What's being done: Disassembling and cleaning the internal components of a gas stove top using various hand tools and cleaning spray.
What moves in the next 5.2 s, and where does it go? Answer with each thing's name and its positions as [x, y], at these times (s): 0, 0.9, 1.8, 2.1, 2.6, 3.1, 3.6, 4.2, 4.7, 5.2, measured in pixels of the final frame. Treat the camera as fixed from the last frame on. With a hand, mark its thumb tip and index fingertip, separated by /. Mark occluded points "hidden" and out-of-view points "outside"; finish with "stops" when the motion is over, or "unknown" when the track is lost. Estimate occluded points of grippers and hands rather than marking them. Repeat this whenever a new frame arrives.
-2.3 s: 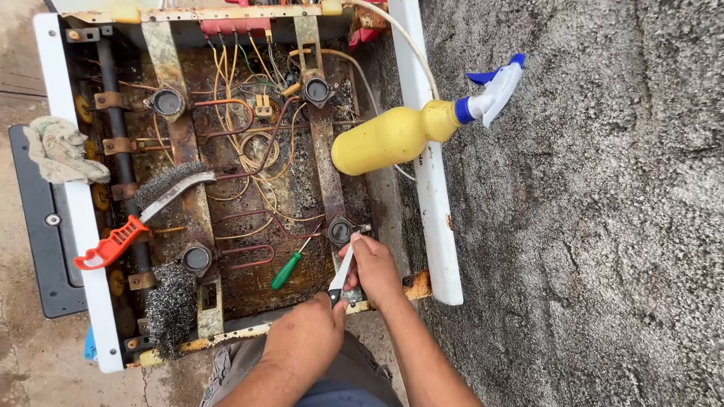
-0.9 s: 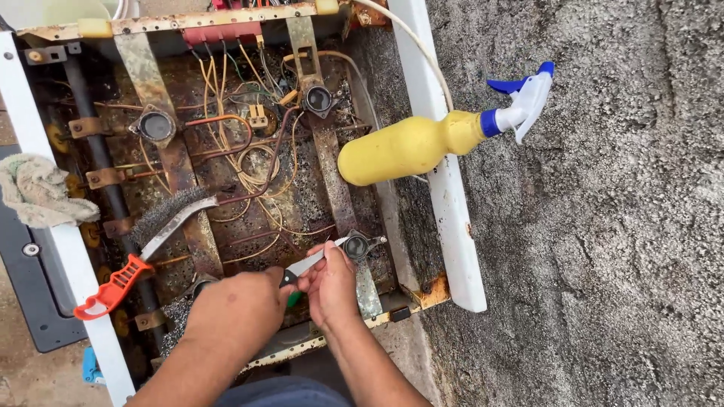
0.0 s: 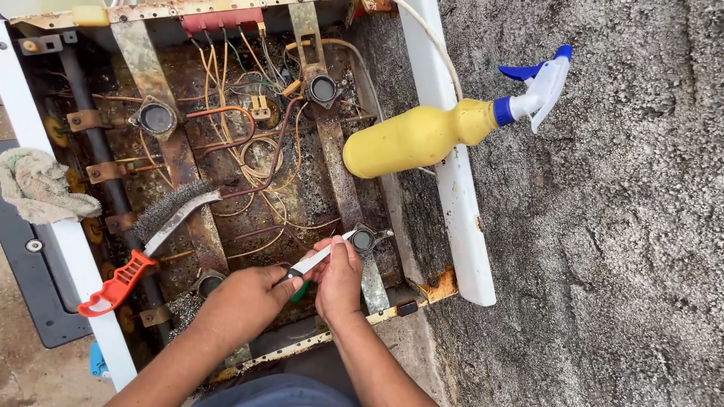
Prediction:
black-handled kitchen knife: [304, 266] hidden hidden hidden hidden [329, 194] [322, 178] [324, 187] [369, 250] [507, 247]
left hand: [293, 285]/[282, 302] [328, 244]/[321, 256] [348, 242]/[341, 247] [331, 232]/[330, 235] [380, 176]/[387, 150] [312, 187]/[308, 179] [315, 179]/[314, 169] [311, 180]/[296, 181] [340, 268]/[332, 263] [396, 309]/[382, 317]
right hand: [339, 240]/[320, 245] [356, 226]/[341, 233] [418, 219]/[412, 207] [360, 225]/[363, 217] [388, 223]/[404, 234] [356, 223]/[353, 216] [345, 213]/[345, 209] [349, 213]/[351, 212] [407, 252]/[390, 263] [505, 245]/[488, 249]

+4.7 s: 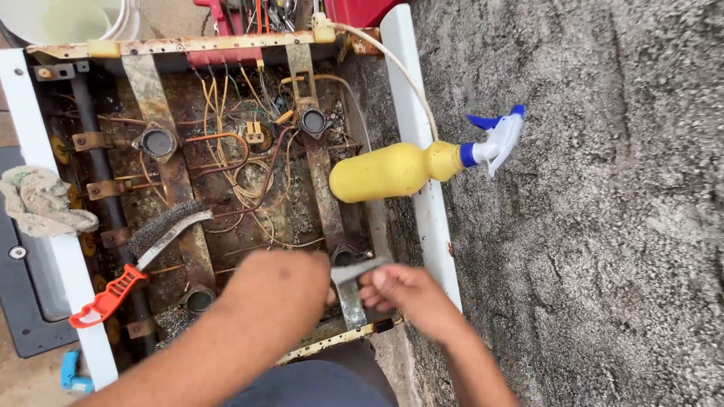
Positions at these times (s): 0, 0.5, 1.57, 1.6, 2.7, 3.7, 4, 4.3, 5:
black-handled kitchen knife: [342, 274] [476, 268] [478, 257] [462, 264] [397, 296] [403, 288] [405, 288] [407, 287] [402, 280]
left hand: [312, 292]/[304, 288] [367, 330]/[355, 338] [376, 316]/[386, 307] [378, 315]/[389, 303] [360, 275]/[375, 276] [360, 273]/[382, 279] [359, 273]/[379, 280] [357, 271]/[378, 279] [361, 263]/[385, 281]
right hand: [378, 275]/[363, 285] [474, 266]/[459, 270] [482, 271]/[471, 278] [472, 277]/[457, 284] [425, 313]/[406, 297] [425, 291]/[405, 288] [421, 287]/[401, 287] [422, 284]/[404, 283] [425, 287]/[403, 280]

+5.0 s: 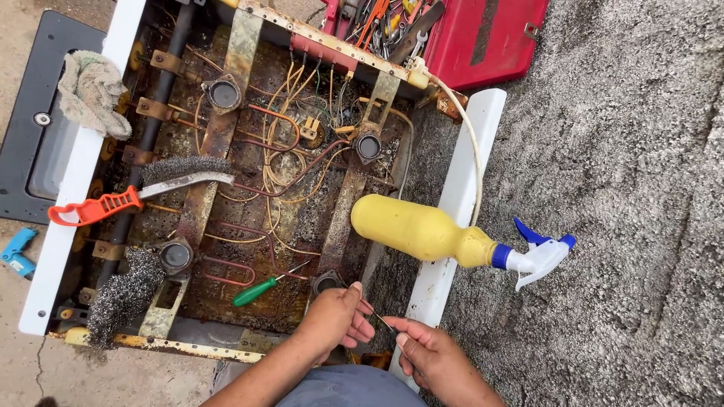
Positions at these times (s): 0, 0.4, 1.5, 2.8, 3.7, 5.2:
black-handled kitchen knife: [385, 323] [384, 326] [370, 337] [265, 260] [24, 161] [274, 201]
left hand: [356, 286]/[369, 316] [355, 290]/[368, 314] [348, 297]/[362, 320] [256, 295]/[274, 299] outside [254, 192]/[235, 185]
right hand: [404, 342]/[385, 324] [402, 344]/[383, 327] [391, 358]/[374, 336] [260, 337]/[260, 301] [240, 291]/[254, 284] [314, 227]/[292, 210]

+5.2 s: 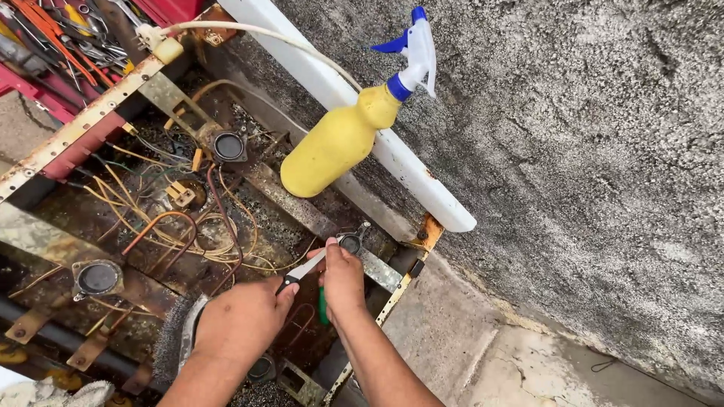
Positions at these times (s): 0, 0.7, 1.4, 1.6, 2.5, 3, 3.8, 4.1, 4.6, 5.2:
black-handled kitchen knife: [299, 272] [295, 265] [293, 267] [294, 255] [297, 247] [296, 255] [300, 280] [300, 280] [301, 287] [303, 291]
left hand: [287, 291]/[273, 305] [285, 280]/[275, 275] [284, 286]/[274, 288] [281, 269]/[270, 270] [286, 258]/[270, 265] [282, 267]/[269, 274] [292, 299]/[287, 314] [290, 301]/[277, 316] [293, 308]/[283, 324] [296, 317]/[282, 331]
right hand: [334, 243]/[311, 258] [330, 242]/[311, 261] [328, 243]/[308, 252] [330, 240]/[312, 245] [333, 239]/[311, 245] [329, 240]/[311, 249] [328, 253]/[309, 264] [328, 255]/[309, 266] [325, 261]/[309, 271] [324, 257]/[308, 274]

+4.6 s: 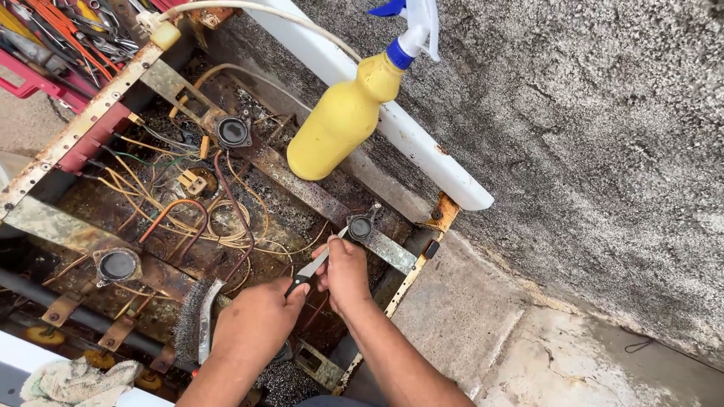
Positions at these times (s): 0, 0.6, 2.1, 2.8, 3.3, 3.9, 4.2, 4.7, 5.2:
black-handled kitchen knife: [308, 271] [310, 275] [322, 273] [320, 276] [324, 281] [329, 295] [343, 302] [353, 303] [355, 305]
left hand: [298, 292]/[290, 308] [302, 301]/[289, 315] [321, 299]/[303, 310] [316, 307]/[300, 317] [321, 314]/[305, 322] [330, 325]/[315, 332] [347, 333]/[344, 333] [364, 333]/[357, 338] [368, 333]/[352, 331]
right hand: [332, 245]/[315, 255] [331, 241]/[315, 259] [341, 235]/[324, 255] [339, 241]/[322, 260] [342, 246]/[325, 264] [346, 247]/[329, 267] [348, 254]/[340, 280] [352, 254]/[346, 281] [352, 258]/[349, 283]

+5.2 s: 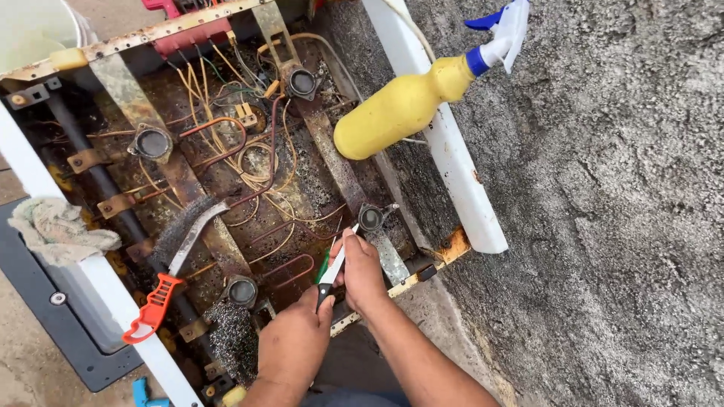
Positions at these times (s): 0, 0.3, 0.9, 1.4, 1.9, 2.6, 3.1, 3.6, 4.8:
black-handled kitchen knife: [329, 276] [333, 273] [330, 279] [329, 279] [329, 279] [333, 290] [340, 292] [346, 301] [369, 303]
left hand: [327, 306]/[314, 300] [331, 303]/[321, 302] [328, 309]/[318, 306] [328, 310]/[314, 311] [322, 306]/[303, 294] [330, 320]/[315, 314] [343, 323]/[325, 318] [354, 331]/[336, 322] [377, 326]/[380, 337]
right hand: [349, 233]/[334, 253] [350, 230]/[337, 250] [347, 234]/[334, 256] [349, 235]/[335, 258] [353, 238]/[337, 257] [352, 243]/[339, 264] [349, 245]/[341, 267] [352, 251]/[346, 275] [364, 252]/[356, 272]

